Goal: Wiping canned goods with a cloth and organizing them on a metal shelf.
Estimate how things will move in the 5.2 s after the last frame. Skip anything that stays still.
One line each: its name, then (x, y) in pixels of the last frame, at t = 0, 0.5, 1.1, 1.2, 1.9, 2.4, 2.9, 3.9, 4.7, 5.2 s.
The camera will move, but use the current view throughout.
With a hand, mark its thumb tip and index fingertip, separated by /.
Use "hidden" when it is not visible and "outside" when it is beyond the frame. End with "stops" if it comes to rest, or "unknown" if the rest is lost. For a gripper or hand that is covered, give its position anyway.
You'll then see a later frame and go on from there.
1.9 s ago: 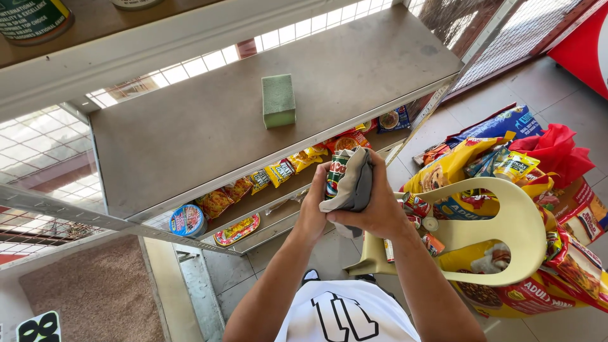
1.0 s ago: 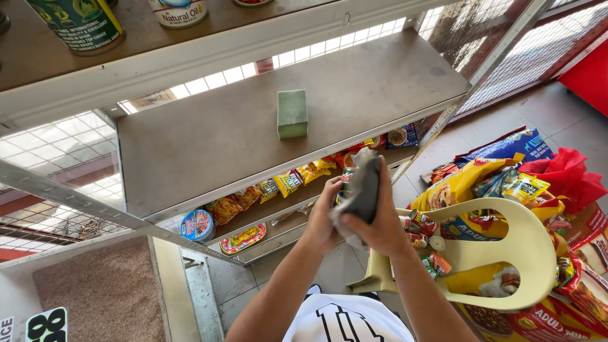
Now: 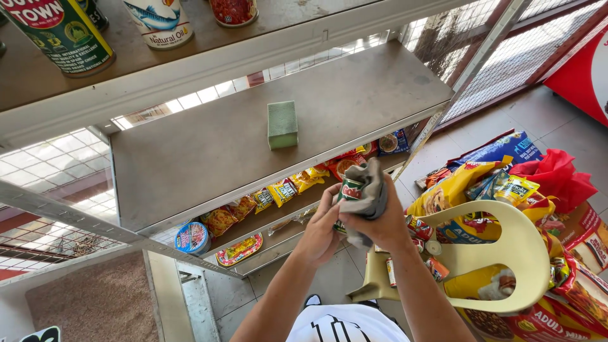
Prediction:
gray cloth: (368, 197) (392, 182) (375, 190) (377, 183) (364, 191) (395, 178) (387, 179) (377, 184) (391, 185) (366, 198)
left hand: (341, 200)/(345, 184) (333, 191)/(348, 183) (349, 192)/(355, 183) (345, 192)/(353, 185) (333, 190)/(346, 181) (350, 205)/(342, 179) (353, 209)/(339, 171) (339, 191)/(349, 179) (333, 181)/(348, 180) (334, 186)/(352, 183)
right hand: (338, 218)/(365, 177) (409, 156)/(397, 157) (348, 200)/(370, 167) (358, 191)/(373, 172) (345, 202)/(359, 170) (411, 157)/(395, 160) (368, 207)/(386, 167) (357, 189)/(375, 170) (411, 166)/(396, 166) (345, 202)/(365, 172)

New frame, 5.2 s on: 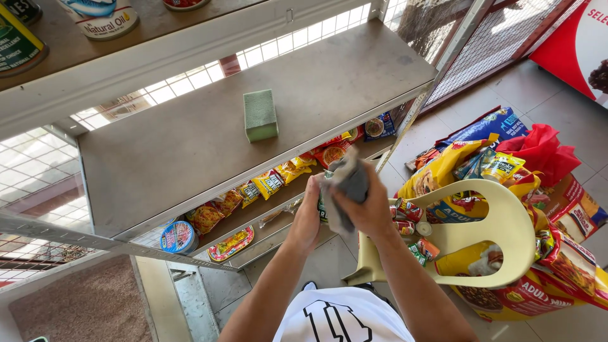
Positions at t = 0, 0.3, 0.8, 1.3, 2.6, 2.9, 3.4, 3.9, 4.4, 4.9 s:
green sardine can: (327, 195) (325, 187) (331, 196) (316, 179) (305, 186) (304, 185) (312, 192) (337, 182) (331, 174) (330, 188)
gray cloth: (345, 188) (338, 191) (358, 173) (367, 175) (317, 185) (316, 185) (356, 156) (362, 184) (355, 197) (351, 191)
left hand: (312, 178)/(331, 174) (304, 176)/(327, 171) (307, 175)/(333, 171) (292, 164)/(322, 167) (295, 180)/(304, 164) (300, 183)/(305, 163) (302, 186)/(309, 166) (346, 205)/(337, 163) (347, 190)/(337, 153) (342, 202)/(338, 169)
right hand: (324, 193)/(344, 161) (324, 211)/(339, 153) (341, 168)/(357, 160) (388, 162)/(371, 159) (303, 212)/(317, 154) (299, 216)/(318, 151) (356, 156)/(356, 154) (335, 217)/(351, 152) (351, 218)/(337, 187) (338, 215)/(334, 176)

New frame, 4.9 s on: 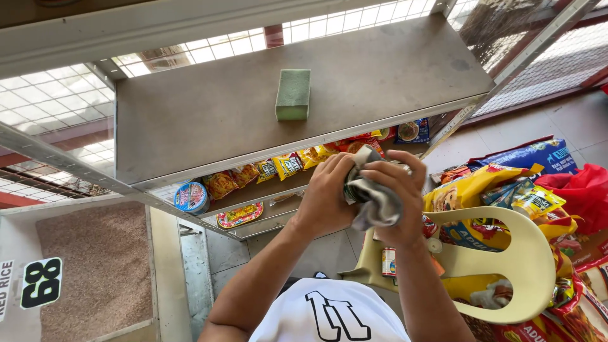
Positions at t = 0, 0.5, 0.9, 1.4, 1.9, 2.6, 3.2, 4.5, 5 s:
green sardine can: (351, 185) (357, 187) (359, 188) (360, 187) (360, 193) (363, 187) (349, 181) (347, 166) (350, 167)
gray cloth: (373, 194) (378, 215) (390, 214) (388, 228) (398, 217) (389, 224) (440, 217) (371, 208) (372, 208)
left hand: (361, 202)/(365, 168) (374, 210)/(377, 172) (378, 207)/(375, 173) (369, 211)/(371, 170) (367, 216)/(374, 174) (362, 211)/(373, 169) (376, 196)/(358, 160) (334, 154)/(364, 165) (329, 149)/(370, 164)
right hand: (354, 215)/(360, 174) (352, 229)/(357, 202) (391, 248)/(366, 194) (407, 263)/(355, 220) (411, 235)/(375, 193) (411, 255)/(367, 203) (422, 228)/(390, 184) (369, 218)/(361, 184) (365, 228)/(362, 192)

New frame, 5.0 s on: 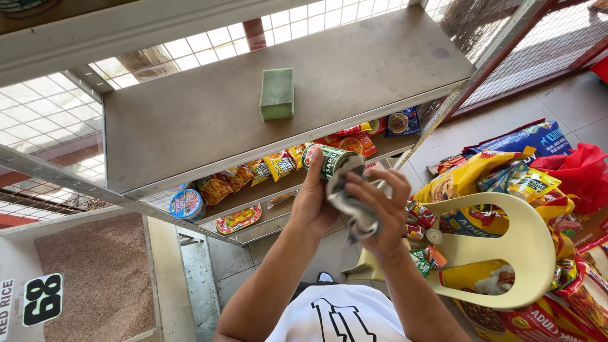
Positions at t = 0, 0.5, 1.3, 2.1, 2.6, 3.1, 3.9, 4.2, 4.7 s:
green sardine can: (332, 162) (338, 168) (340, 165) (350, 169) (349, 166) (348, 167) (349, 166) (339, 164) (338, 166)
gray cloth: (353, 201) (377, 193) (363, 194) (382, 211) (373, 203) (373, 201) (379, 204) (354, 203) (361, 197)
left hand: (309, 146)/(351, 158) (322, 153)/(355, 163) (326, 153)/(362, 165) (335, 149)/(364, 166) (344, 155)/(358, 168) (347, 154)/(360, 167) (339, 150)/(359, 164) (327, 151)/(360, 163) (330, 155)/(353, 168)
right hand: (347, 221)/(344, 186) (377, 208)/(368, 172) (349, 217)/(350, 180) (392, 232)/(363, 193) (372, 229)/(359, 187) (369, 213)/(360, 187) (386, 219)/(367, 178) (347, 226)/(341, 190) (348, 215)/(349, 185)

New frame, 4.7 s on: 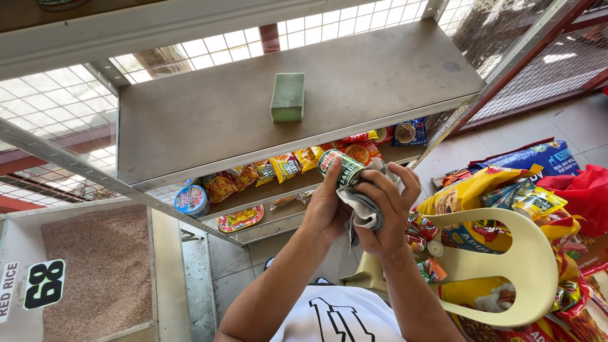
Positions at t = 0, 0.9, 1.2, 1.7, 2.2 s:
green sardine can: (342, 169) (337, 168) (334, 166) (334, 166) (327, 162)
gray cloth: (364, 200) (361, 208) (349, 208) (364, 204) (388, 211)
left hand: (335, 157)/(357, 172) (327, 155)/(348, 166) (325, 153)/(342, 164) (328, 156)/(339, 163) (308, 143)/(335, 156)
right hand: (350, 217)/(353, 187) (360, 228)/(352, 189) (345, 228)/(333, 184) (359, 224)/(342, 183) (384, 229)/(366, 190)

